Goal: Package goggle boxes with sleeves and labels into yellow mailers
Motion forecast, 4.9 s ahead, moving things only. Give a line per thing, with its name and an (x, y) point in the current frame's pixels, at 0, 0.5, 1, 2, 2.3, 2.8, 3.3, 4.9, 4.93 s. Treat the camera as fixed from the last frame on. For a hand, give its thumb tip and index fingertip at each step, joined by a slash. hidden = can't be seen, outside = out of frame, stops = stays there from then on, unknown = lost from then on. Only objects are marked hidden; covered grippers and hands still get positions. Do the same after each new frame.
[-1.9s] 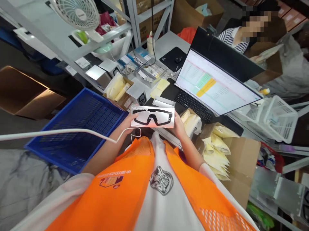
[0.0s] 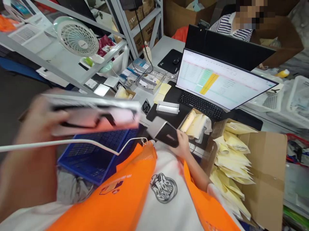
silver sleeve with goggle print: hidden (134, 74) (134, 86) (138, 86) stops
silver inner box tray: (162, 131) (165, 135) (158, 141) (146, 117) (148, 120) (156, 121) (155, 118) (135, 114) (135, 114)
black goggle case: (169, 135) (172, 140) (164, 147) (152, 121) (155, 125) (160, 126) (163, 121) hidden hidden
right hand: (169, 144)/(177, 131) (163, 147)/(178, 137) (154, 151)/(170, 146) (139, 121)/(147, 115) (145, 124)/(153, 124) (154, 127)/(158, 123) (157, 125)/(165, 120) (151, 119)/(153, 113) (151, 119)/(153, 113)

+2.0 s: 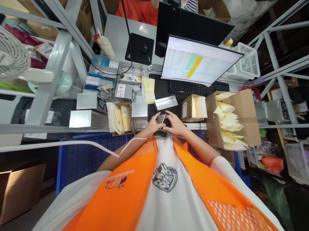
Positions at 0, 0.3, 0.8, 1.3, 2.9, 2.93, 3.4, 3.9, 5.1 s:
silver inner box tray: (163, 121) (166, 123) (167, 120) (164, 117) (155, 124) (155, 124) (154, 130) (162, 128) (167, 133)
black goggle case: (167, 122) (172, 124) (171, 122) (178, 117) hidden hidden (168, 113) stops
small white printed card: hidden hidden hidden hidden (159, 123) (159, 123) hidden hidden (169, 98)
left hand: (165, 125)/(161, 112) (168, 126)/(163, 114) (168, 121)/(162, 113) (163, 116)/(156, 111) (139, 127)/(132, 116) (139, 127)/(132, 116) (151, 131)/(143, 115) (160, 129)/(151, 112) (158, 138)/(142, 136)
right hand: (162, 129)/(164, 119) (170, 128)/(175, 124) (170, 126)/(171, 121) (179, 123)/(182, 115) (160, 120)/(157, 114) (160, 120)/(157, 115) (160, 138)/(154, 140) (164, 136)/(163, 137) (170, 96)/(169, 96)

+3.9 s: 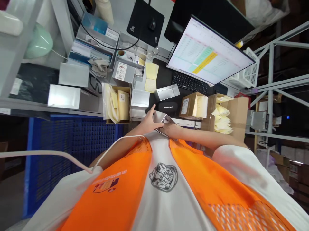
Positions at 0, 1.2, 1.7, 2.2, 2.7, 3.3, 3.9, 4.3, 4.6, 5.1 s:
silver inner box tray: (163, 123) (167, 128) (165, 125) (158, 125) (156, 127) (157, 128) (159, 128) (159, 127) (162, 127) (171, 109)
black goggle case: (168, 107) (168, 107) (168, 107) (170, 108) (173, 107) (167, 93) (167, 93) (167, 92) (167, 93) (165, 88)
left hand: (161, 124)/(154, 104) (157, 132)/(140, 127) (154, 133)/(139, 128) (147, 130)/(129, 124) (147, 132)/(135, 128) unknown
right hand: (163, 131)/(161, 131) (175, 89)/(173, 88) (173, 97)/(171, 96) (168, 113)/(167, 101) (172, 111)/(175, 99) (168, 100)/(164, 91) unknown

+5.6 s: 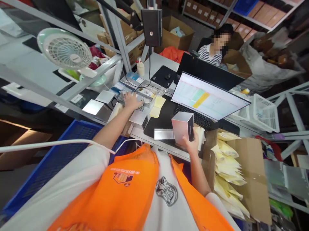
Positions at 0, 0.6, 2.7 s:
silver sleeve with goggle print: (140, 118) (142, 119) (138, 134)
silver inner box tray: (182, 128) (180, 145) (163, 151)
black goggle case: (191, 127) (187, 148) (160, 144)
left hand: (143, 103)/(137, 95) (141, 128)/(149, 115) (122, 130)/(136, 124)
right hand: (183, 136)/(192, 128) (176, 153)/(187, 149) (169, 143)/(173, 132)

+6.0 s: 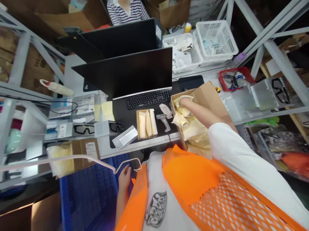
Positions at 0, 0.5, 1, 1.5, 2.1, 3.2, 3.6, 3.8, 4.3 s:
strip of barcode labels: hidden hidden (159, 145) (122, 161) (81, 178) (64, 199) (57, 206) (56, 207) (58, 209)
left hand: (130, 167)/(130, 165) (129, 166)/(129, 164) (154, 145)/(155, 139) (118, 164)/(123, 156) (76, 186)/(94, 173) (63, 202)/(75, 199) (57, 210)/(68, 208) (58, 209)/(67, 208) (62, 215)/(71, 210)

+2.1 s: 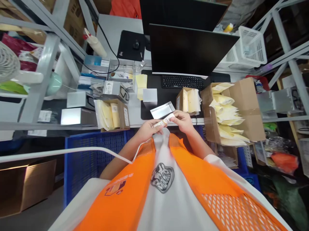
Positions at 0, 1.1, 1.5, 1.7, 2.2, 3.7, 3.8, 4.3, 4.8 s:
strip of barcode labels: (164, 121) (161, 131) (157, 135) (157, 135) (160, 137) (150, 142) (150, 143) (148, 142) (161, 137)
left hand: (164, 125)/(165, 123) (162, 133)/(160, 136) (156, 138)/(154, 142) (157, 137)/(154, 142) (163, 141)/(160, 143) (157, 138)/(161, 136) (158, 135)/(160, 135) (155, 132)/(156, 134) (168, 139)/(172, 133)
right hand: (170, 118)/(171, 121) (167, 130)/(170, 129) (163, 135)/(166, 134) (164, 133)/(167, 132) (168, 133)/(171, 132) (161, 135)/(165, 134) (160, 136)/(164, 134) (158, 134)/(163, 131) (168, 131)/(172, 131)

